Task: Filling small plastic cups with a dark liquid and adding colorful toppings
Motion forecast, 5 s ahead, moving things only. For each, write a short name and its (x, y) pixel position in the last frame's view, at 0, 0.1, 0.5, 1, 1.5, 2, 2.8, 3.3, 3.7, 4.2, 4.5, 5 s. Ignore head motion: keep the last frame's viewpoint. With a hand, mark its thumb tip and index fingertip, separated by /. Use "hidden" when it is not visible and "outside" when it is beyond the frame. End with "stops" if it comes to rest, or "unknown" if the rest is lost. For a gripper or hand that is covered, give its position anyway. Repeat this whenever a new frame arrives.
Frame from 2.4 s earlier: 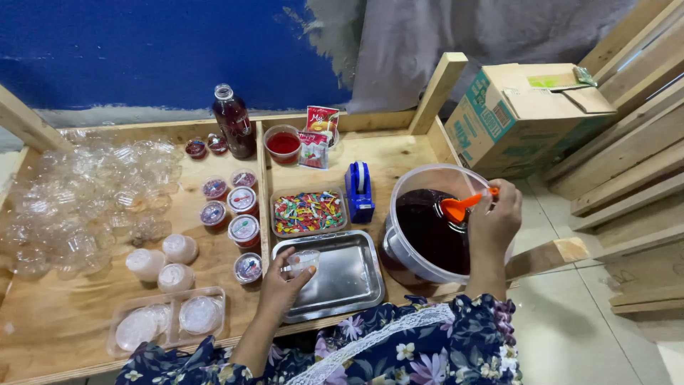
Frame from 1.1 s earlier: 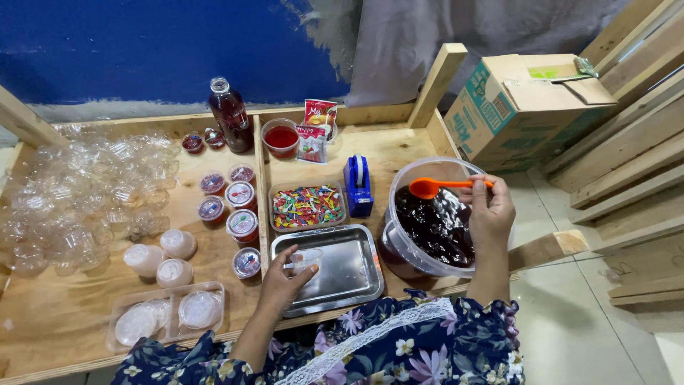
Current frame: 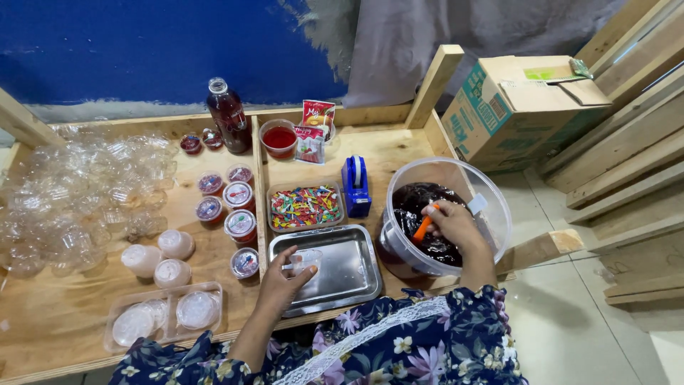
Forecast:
orange plastic ladle: (424, 225) (423, 222) (446, 188) (464, 210) (435, 230) (435, 191) (437, 219) (430, 213) (460, 201) (466, 197) (407, 206) (327, 237)
left hand: (316, 272)/(294, 249) (316, 272)/(294, 250) (315, 271)/(295, 249) (317, 272)/(296, 250) (318, 273)/(297, 249) (316, 272)/(296, 250) (319, 273)/(298, 249) (318, 273)/(297, 250) (316, 270)/(295, 247) (315, 270)/(294, 239) (318, 271)/(293, 237) (316, 265)/(289, 233)
right hand: (429, 208)/(425, 211) (432, 203)/(426, 205) (477, 179)/(468, 180) (472, 201)/(471, 202) (443, 214)/(438, 219) (469, 183)/(467, 181) (440, 210)/(436, 211) (459, 194)/(448, 196) (518, 196)/(503, 196) (542, 206)/(522, 204) (477, 203)/(459, 204) (359, 251)/(352, 248)

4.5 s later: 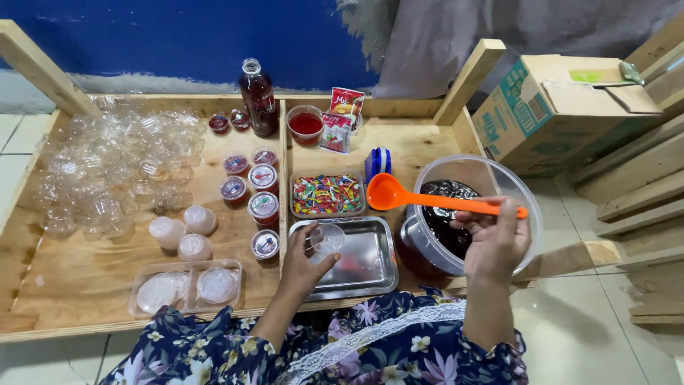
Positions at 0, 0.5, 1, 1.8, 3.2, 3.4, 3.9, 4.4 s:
orange plastic ladle: (438, 201) (357, 224) (438, 192) (484, 208) (374, 221) (455, 195) (476, 211) (502, 205)
right hand: (515, 203)/(494, 203) (390, 241)/(381, 238) (509, 215)/(492, 209) (523, 201)/(509, 203) (425, 237)/(402, 235) (528, 226)/(508, 218) (510, 202)/(501, 204) (575, 220)/(555, 217)

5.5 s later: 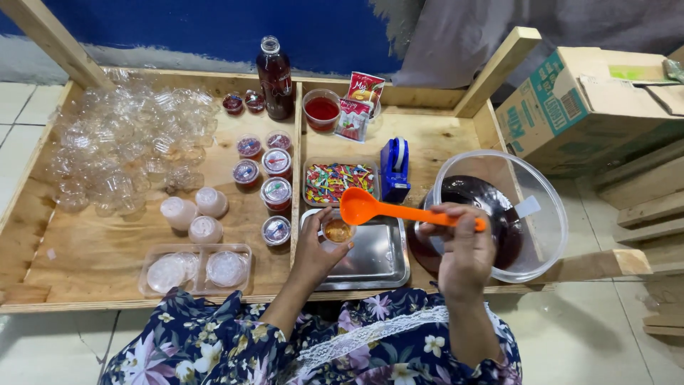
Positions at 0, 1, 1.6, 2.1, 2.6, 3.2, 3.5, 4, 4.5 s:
orange plastic ladle: (406, 213) (510, 212) (482, 202) (385, 219) (462, 198) (493, 212) (507, 213) (491, 203) (377, 220)
small clear plastic cup: (337, 230) (348, 241) (340, 234) (338, 230) (340, 231) (346, 239) (346, 240) (342, 235) (336, 230)
left hand: (353, 246)/(330, 207) (358, 259)/(347, 219) (353, 250)/(334, 212) (353, 247)/(331, 208) (354, 249)/(333, 209) (358, 258)/(345, 218) (357, 257)/(345, 219) (353, 252)/(337, 213) (351, 244)/(328, 207)
right hand: (474, 218)/(450, 216) (559, 210)/(546, 210) (569, 222)/(544, 214) (434, 234)/(415, 232) (541, 227)/(517, 218) (530, 204)/(519, 206) (558, 211)/(544, 212) (578, 225)/(553, 219) (417, 241)/(400, 240)

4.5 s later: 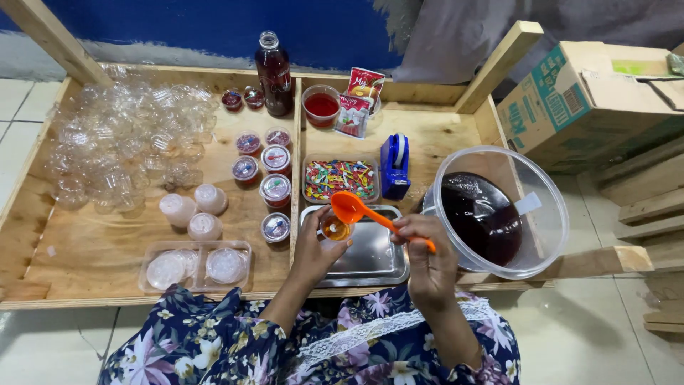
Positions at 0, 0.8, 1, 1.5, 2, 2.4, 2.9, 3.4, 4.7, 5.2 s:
orange plastic ladle: (377, 218) (509, 205) (501, 209) (526, 207) (455, 205) (380, 218) (477, 195) (498, 212) (375, 219) (488, 193)
left hand: (351, 242)/(328, 205) (353, 249)/(337, 210) (353, 251)/(340, 212) (354, 250)/(337, 211) (349, 246)/(327, 208) (350, 243)/(328, 208) (351, 244)/(331, 208) (354, 251)/(340, 212) (348, 243)/(325, 207) (350, 249)/(333, 208)
right hand: (417, 239)/(400, 237) (558, 208)/(545, 207) (541, 204)/(530, 207) (592, 221)/(574, 216) (542, 220)/(514, 215) (426, 239)/(408, 236) (550, 226)/(530, 218) (538, 205)/(525, 208) (415, 248)/(399, 242) (567, 224)/(547, 215)

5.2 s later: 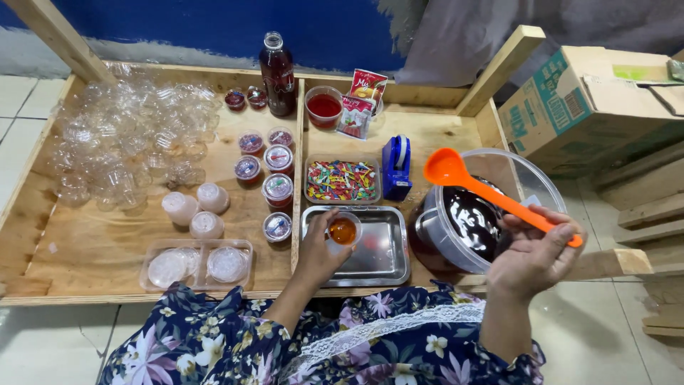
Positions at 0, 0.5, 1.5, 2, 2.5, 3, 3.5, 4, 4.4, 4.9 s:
orange plastic ladle: (492, 195) (499, 213) (424, 212) (393, 217) (511, 208) (499, 215) (517, 206) (395, 217) (407, 215) (507, 212)
right hand: (570, 227)/(550, 217) (541, 208)/(530, 211) (501, 223)/(477, 221) (447, 233)/(427, 232) (564, 220)/(552, 215) (545, 213)/(532, 216) (602, 238)/(575, 231) (452, 234)/(433, 232) (471, 235)/(451, 228) (557, 215)/(543, 214)

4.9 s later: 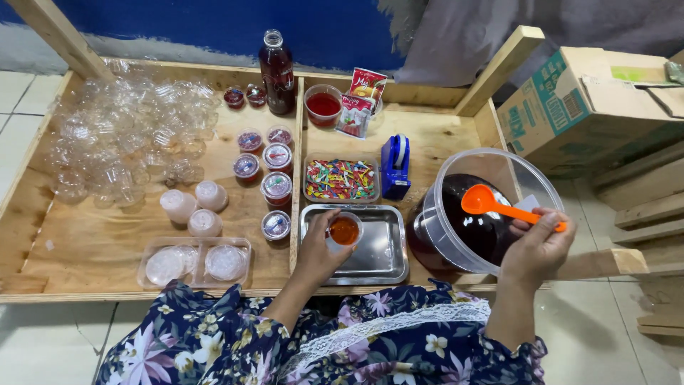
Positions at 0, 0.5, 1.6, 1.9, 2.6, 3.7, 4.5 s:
orange plastic ladle: (508, 211) (506, 213) (378, 219) (428, 209) (499, 215) (409, 216) (387, 221)
left hand: (354, 247)/(339, 209) (354, 248)/(338, 210) (351, 241)/(328, 205) (352, 243)/(330, 206) (353, 248)/(337, 209) (345, 250)/(329, 214) (344, 257)/(333, 224)
right hand: (557, 214)/(543, 212) (551, 213)/(541, 212) (417, 251)/(404, 243) (501, 231)/(477, 222) (542, 210)/(530, 214) (467, 224)/(449, 222) (400, 190)/(404, 192)

